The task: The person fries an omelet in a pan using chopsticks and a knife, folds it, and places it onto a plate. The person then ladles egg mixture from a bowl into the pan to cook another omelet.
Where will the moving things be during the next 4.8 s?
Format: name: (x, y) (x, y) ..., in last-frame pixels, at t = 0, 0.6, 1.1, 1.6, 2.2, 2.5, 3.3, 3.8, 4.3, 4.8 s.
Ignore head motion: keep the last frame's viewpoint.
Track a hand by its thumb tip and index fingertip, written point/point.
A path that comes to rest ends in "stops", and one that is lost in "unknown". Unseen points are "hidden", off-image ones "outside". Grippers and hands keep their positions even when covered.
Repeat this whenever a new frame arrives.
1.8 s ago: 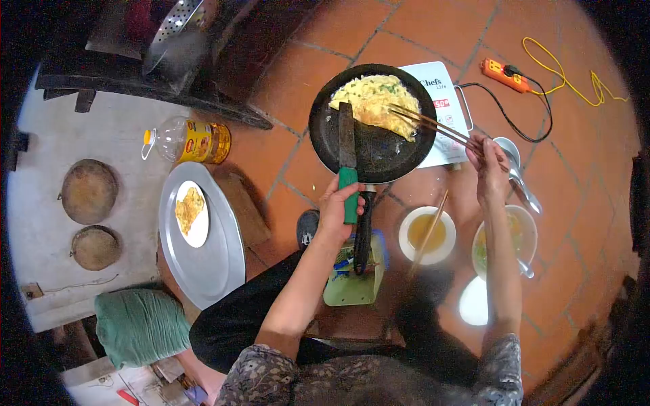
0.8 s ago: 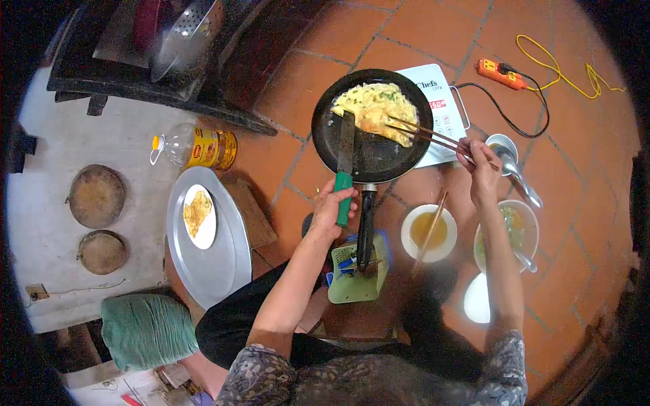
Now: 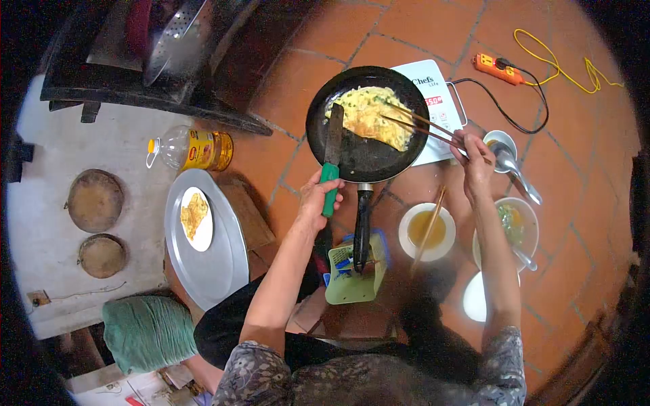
green-handled knife: (332, 159) (330, 172) (280, 231) (278, 212) (278, 213) (278, 211) (276, 211) (278, 211) (276, 214) (274, 217)
dark wooden chopsticks: (435, 129) (448, 146) (440, 150) (443, 146) (441, 155) (442, 154) (445, 157) (449, 156) (447, 158) (438, 153)
left hand: (337, 180)/(334, 170) (334, 200)/(330, 184) (277, 267)/(283, 245) (268, 249)/(282, 226) stops
right hand: (470, 136)/(460, 133) (489, 156)/(482, 149) (482, 160)/(476, 154) (488, 158)/(481, 153) (481, 160)/(474, 155) (479, 157)/(471, 153) (482, 159)/(474, 155) stops

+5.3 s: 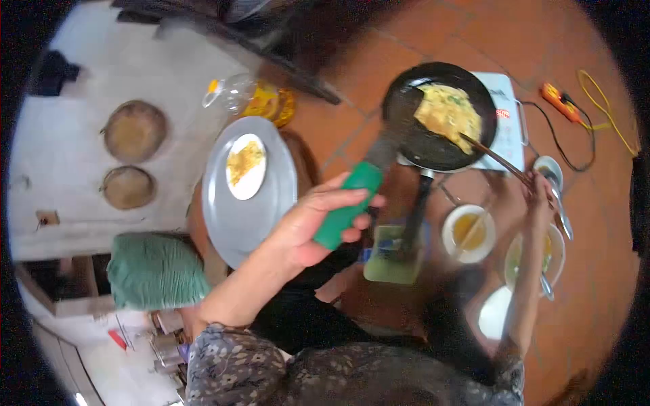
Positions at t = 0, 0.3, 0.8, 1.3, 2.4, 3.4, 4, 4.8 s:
green-handled knife: (368, 167) (378, 165) (383, 184) (350, 204) (155, 262) (195, 280) (185, 247) (328, 158)
dark wooden chopsticks: (505, 164) (508, 165) (626, 259) hidden (572, 344) hidden (239, 168) (495, 123)
round white plate: (497, 314) (497, 314) (497, 314) (505, 306) (505, 241) (243, 234) stops
left hand: (364, 193)/(371, 178) (364, 194)/(372, 178) (360, 211)/(368, 195) (338, 228)/(342, 212) (159, 273)/(163, 258) (201, 290)/(204, 286) (191, 268)/(194, 256) (327, 182)/(334, 172)

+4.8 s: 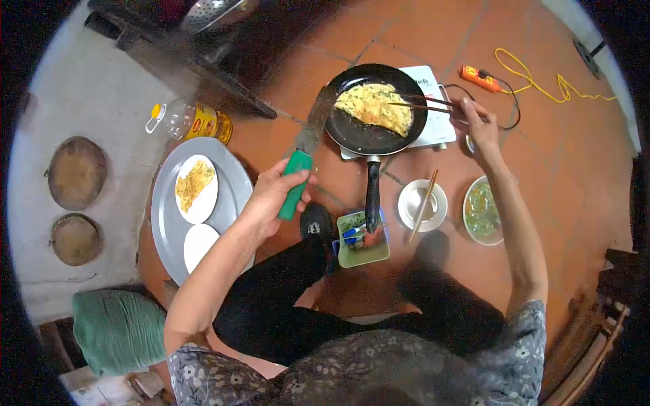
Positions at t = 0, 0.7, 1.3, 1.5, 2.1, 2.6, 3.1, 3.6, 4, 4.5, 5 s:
green-handled knife: (303, 152) (330, 144) (335, 138) (337, 141) (346, 154) (360, 158) (355, 155) (346, 145) (364, 120) (362, 128) (345, 132)
dark wooden chopsticks: (435, 105) (427, 121) (425, 123) (425, 129) (429, 137) (429, 133) (398, 119) (413, 118) (436, 103) (441, 98) (427, 94)
omelet with green herbs: (376, 107) (376, 107) (376, 107) (376, 107) (376, 107) (376, 107) (373, 100) (373, 99) (390, 91) (393, 91) (387, 96)
left hand: (307, 173)/(308, 165) (329, 161)/(330, 156) (333, 156)/(332, 150) (334, 158)/(335, 151) (337, 170)/(340, 164) (355, 172)/(358, 167) (345, 174)/(349, 169) (344, 160)/(345, 156) (362, 138)/(361, 132) (361, 146)/(359, 139) (344, 150)/(344, 144)
right hand: (462, 100)/(451, 103) (462, 130)/(455, 127) (461, 134)/(454, 132) (458, 137)/(452, 137) (449, 144)/(444, 138) (460, 145)/(454, 141) (415, 153)/(410, 142) (438, 133)/(431, 128) (471, 114)/(465, 112) (470, 105)/(463, 105) (450, 98)/(442, 97)

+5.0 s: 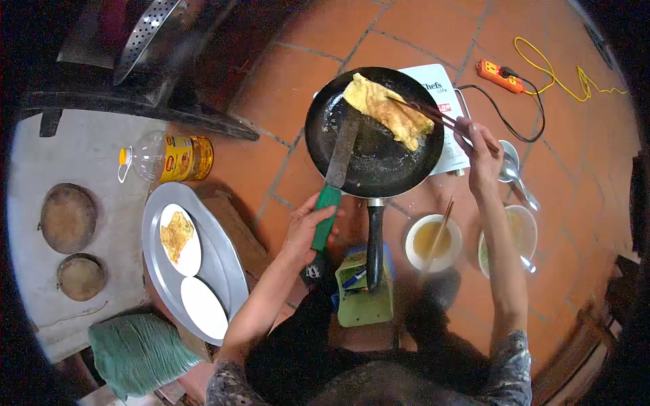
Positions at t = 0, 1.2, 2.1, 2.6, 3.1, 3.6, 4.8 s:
green-handled knife: (334, 180) (349, 156) (334, 185) (350, 161) (352, 157) (354, 158) (330, 208)
dark wooden chopsticks: (444, 120) (443, 157) (379, 134) (386, 129) (417, 140) (418, 126) (417, 176)
omelet with green herbs: (389, 109) (390, 108) (390, 107) (394, 107) (394, 102) (392, 95) (372, 103)
left hand: (334, 208)/(334, 195) (347, 180)/(347, 168) (327, 211)/(330, 200) (349, 180)/(350, 173) (352, 174)/(354, 169) (354, 178)/(355, 170) (316, 259)/(324, 235)
right hand: (476, 127)/(464, 123) (483, 183)/(474, 174) (392, 203)/(375, 183) (399, 200)/(391, 180) (420, 214)/(406, 192) (428, 194)/(417, 176) (445, 283)/(424, 271)

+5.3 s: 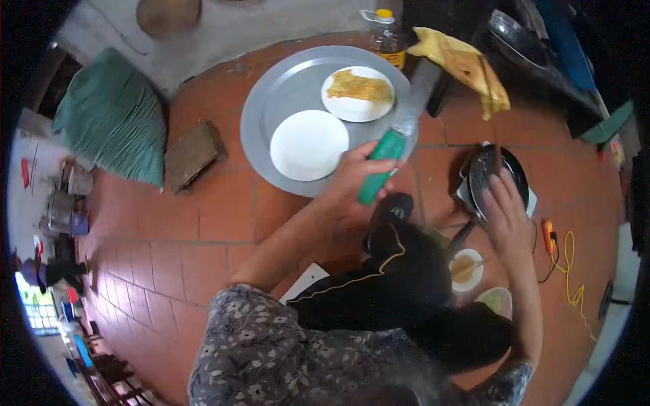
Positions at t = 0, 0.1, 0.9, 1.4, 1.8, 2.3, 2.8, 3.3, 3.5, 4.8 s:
green-handled knife: (398, 132) (345, 138) (273, 165) (292, 146) (355, 126) (365, 113) (371, 109) stops
dark wooden chopsticks: (494, 117) (443, 102) (335, 112) (388, 89) (377, 114) (372, 117) stops
omelet with green herbs: (463, 65) (412, 60) (312, 114) stops
large translucent mixing bowl: (494, 304) (494, 304) (494, 304) (494, 304) (494, 304) (494, 304) (494, 304) (494, 304) (497, 312) (511, 199)
metal ladle: (503, 318) (503, 318) (503, 318) (503, 318) (503, 318) (503, 318) (503, 318) (503, 318) (503, 320) (536, 203)
left hand: (391, 156)/(395, 143) (337, 173)/(343, 158) (266, 169)/(268, 166) (278, 162)/(279, 155) (345, 138)/(347, 115) (371, 124)/(376, 106) (494, 168)/(495, 171) (493, 289)/(483, 288) (487, 291)/(487, 276) (504, 170)/(502, 167)
right hand: (493, 199)/(486, 181) (462, 205)/(450, 184) (363, 127)/(346, 118) (401, 105)/(387, 90) (374, 137)/(371, 129) (503, 166)/(495, 152) (488, 301)/(485, 300) (515, 329)/(518, 332) (512, 332)/(513, 334) (563, 202)/(556, 201)

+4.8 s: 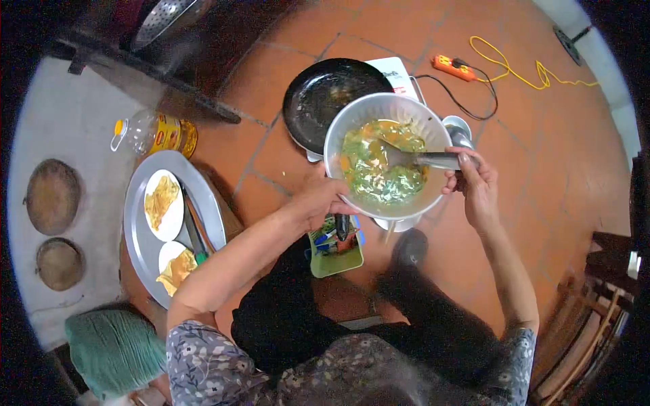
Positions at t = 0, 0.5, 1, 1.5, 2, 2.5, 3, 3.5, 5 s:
large translucent mixing bowl: (389, 156) (317, 133) (299, 124) (291, 119) (269, 117) (258, 113) (254, 113) (263, 112) (237, 120)
metal ladle: (425, 159) (380, 125) (364, 135) (353, 124) (367, 105) (375, 110) (334, 88) (318, 106) (357, 84)
left hand: (353, 185)/(349, 159) (300, 177)/(290, 155) (285, 166)/(273, 146) (280, 162)/(267, 143) (262, 157)/(251, 143) (252, 156)/(241, 141) (249, 155)/(237, 139) (257, 154)/(245, 136) (236, 164)/(225, 152)
right hand: (466, 155)/(451, 150) (443, 138)/(430, 129) (408, 131)/(399, 127) (394, 117)/(386, 118) (409, 104)/(401, 104) (409, 111)/(402, 109) (379, 105)/(371, 97) (356, 107)/(350, 104) (391, 84)/(384, 85)

